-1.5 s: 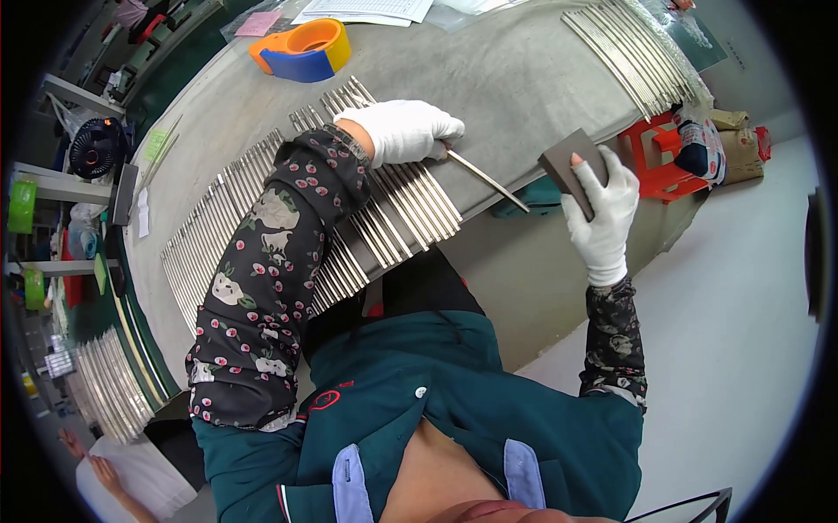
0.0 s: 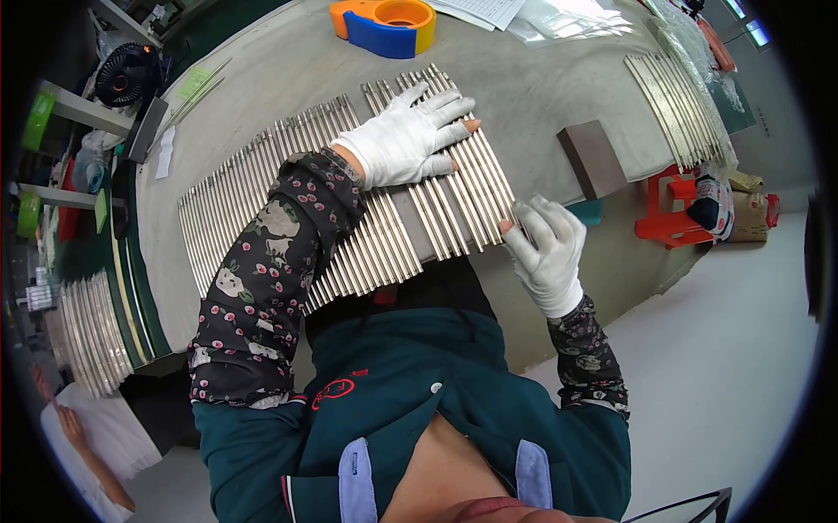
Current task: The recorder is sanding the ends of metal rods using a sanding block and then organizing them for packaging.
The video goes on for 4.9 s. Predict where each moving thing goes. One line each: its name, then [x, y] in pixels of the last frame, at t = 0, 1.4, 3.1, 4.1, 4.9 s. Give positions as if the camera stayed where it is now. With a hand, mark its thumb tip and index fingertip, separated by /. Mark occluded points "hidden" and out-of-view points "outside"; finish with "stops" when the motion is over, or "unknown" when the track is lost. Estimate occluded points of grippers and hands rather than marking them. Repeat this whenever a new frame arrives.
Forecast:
brown sanding block: [592, 160] hidden [579, 178] [595, 192] [552, 215]
right hand: [510, 232]/[509, 224] [577, 172]/[608, 126] [563, 205]/[581, 164] [575, 217]/[592, 176] [557, 239]/[570, 192]

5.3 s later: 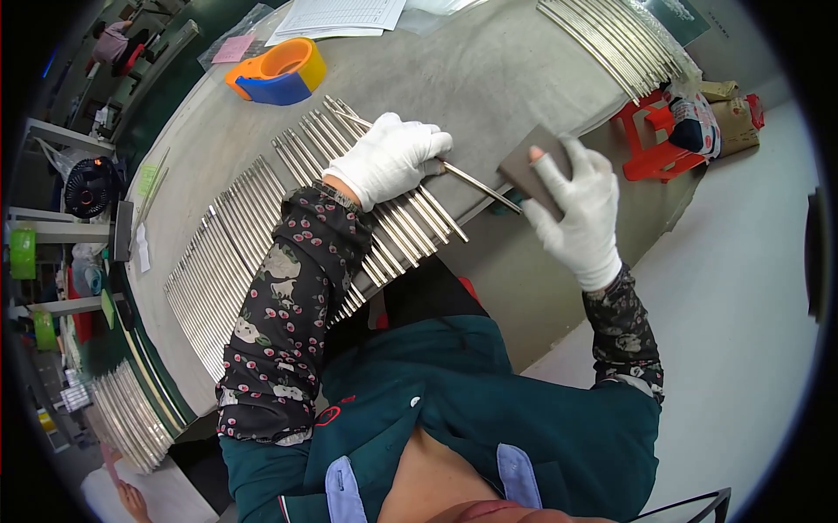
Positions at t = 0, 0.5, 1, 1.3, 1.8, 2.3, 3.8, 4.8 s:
brown sanding block: [538, 170] [514, 192] [508, 197] [509, 207] [523, 199] [499, 164] [496, 253] [444, 90]
left hand: [439, 168]/[436, 160] [439, 166]/[435, 158] [436, 167]/[434, 157] [437, 168]/[435, 160] [435, 168]/[432, 160] [440, 165]/[438, 154] [383, 211]/[388, 152] [320, 352]/[288, 324]
right hand: [534, 203]/[535, 151] [520, 215]/[521, 167] [519, 218]/[521, 167] [531, 223]/[532, 170] [525, 234]/[524, 185] [496, 201]/[493, 153] [492, 286]/[487, 238] [435, 73]/[434, 36]

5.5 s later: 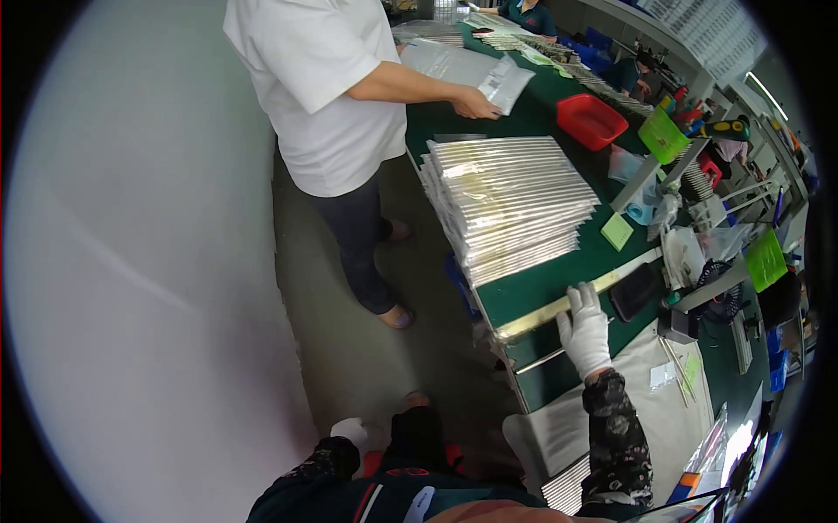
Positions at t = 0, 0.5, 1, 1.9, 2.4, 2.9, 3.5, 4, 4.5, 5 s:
left hand: [367, 429]/[363, 427] [331, 437]/[333, 434] [373, 396]/[369, 395] [366, 365]/[363, 367] [382, 360]/[380, 365] [390, 250]/[394, 247] [413, 291]/[419, 283] [401, 311]/[409, 308] [373, 349]/[377, 351] [380, 347]/[383, 350]
right hand: [562, 319]/[573, 294] [555, 287]/[576, 270] [541, 295]/[571, 276] [547, 312]/[564, 304] [588, 337]/[570, 328] unknown

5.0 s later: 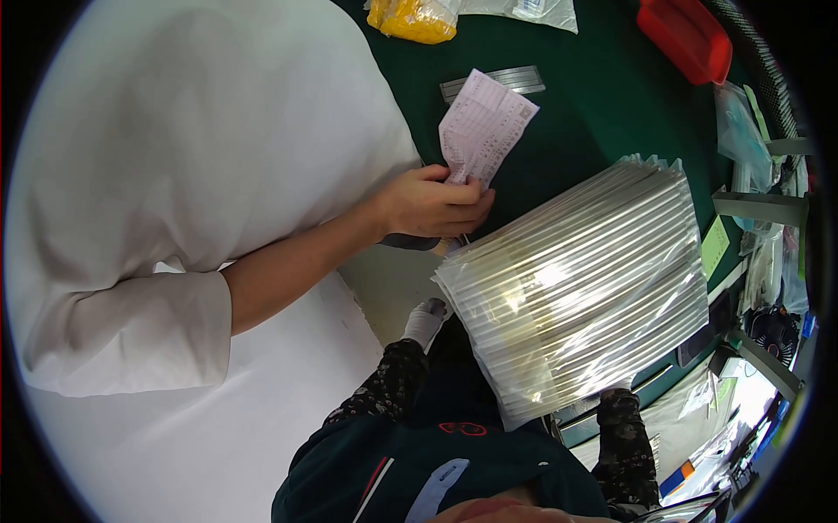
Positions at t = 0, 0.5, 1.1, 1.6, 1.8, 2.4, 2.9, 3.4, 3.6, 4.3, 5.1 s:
small flat metal piece: [487, 127] [487, 127] [496, 130] [497, 138] [496, 139] [498, 135] [508, 150] [513, 144] [511, 145] [512, 144] [530, 139]
left hand: [437, 302]/[441, 300] [438, 227]/[440, 213] [476, 140]/[472, 126] [482, 151]/[470, 138] [481, 152]/[467, 141] [480, 146]/[472, 137] [498, 159]/[495, 151] [504, 155]/[501, 147] [506, 158]/[502, 149] [507, 159]/[503, 150] [514, 339]/[561, 400]

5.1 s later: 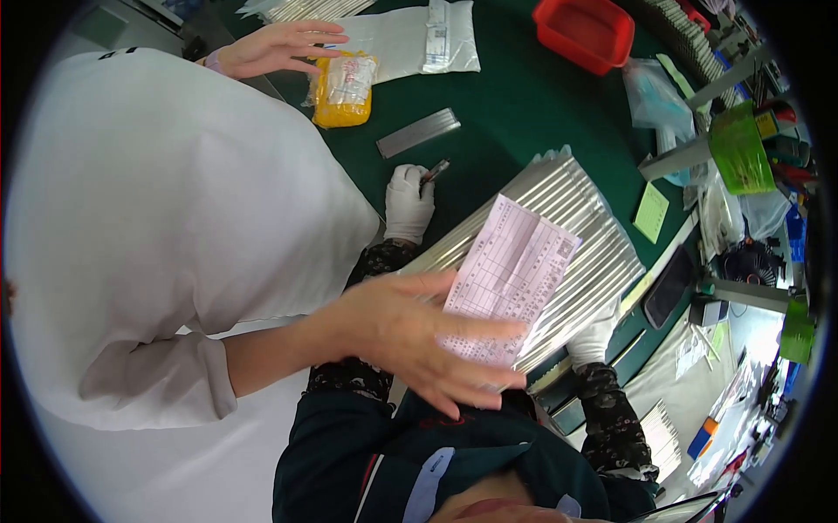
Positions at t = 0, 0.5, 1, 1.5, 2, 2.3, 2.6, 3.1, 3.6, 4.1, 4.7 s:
row of metal rods: [659, 438] [659, 438] [659, 438] [659, 438] [659, 438] [659, 438] [659, 438] [659, 438] [659, 438] [631, 430] [637, 468]
red plastic stool: hidden [524, 417] [524, 417] [524, 417] [530, 476] [507, 469] [517, 482] [580, 497] hidden hidden hidden
left hand: [466, 328]/[514, 366] [386, 218]/[385, 206] [392, 371]/[394, 366] [528, 408]/[534, 409] [555, 369]/[580, 348] [563, 372]/[583, 348] [561, 369]/[582, 347] [580, 422]/[600, 393] [592, 449]/[618, 429] unknown
right hand: [569, 299]/[590, 278] [569, 297]/[595, 269] [540, 308]/[561, 284] [557, 467]/[552, 470] [529, 466]/[527, 466] [477, 489]/[471, 487] [494, 485]/[492, 483] [615, 488]/[639, 473] [616, 488]/[642, 469] [662, 465]/[672, 460] [645, 477]/[663, 470]

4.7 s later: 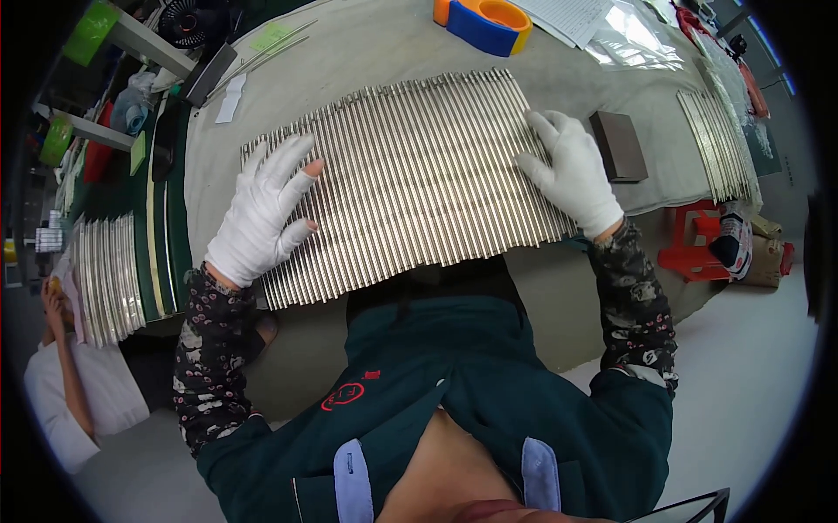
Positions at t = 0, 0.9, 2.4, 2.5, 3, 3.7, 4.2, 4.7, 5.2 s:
brown sanding block: [619, 146] [619, 146] [619, 146] [619, 146] [619, 146] [609, 223] [603, 225] [611, 224] [622, 206]
row of metal rods: [409, 183] [413, 177] hidden hidden [447, 167] [442, 165] stops
left hand: [321, 229]/[323, 156] [437, 165]/[450, 112] unknown
right hand: [521, 159]/[530, 115] [483, 321]/[494, 303] [544, 257]/[544, 257] [543, 256]/[543, 256] [611, 176]/[631, 155] [589, 255]/[610, 210] [585, 247]/[600, 205] [595, 258]/[610, 213] [605, 233]/[622, 195]

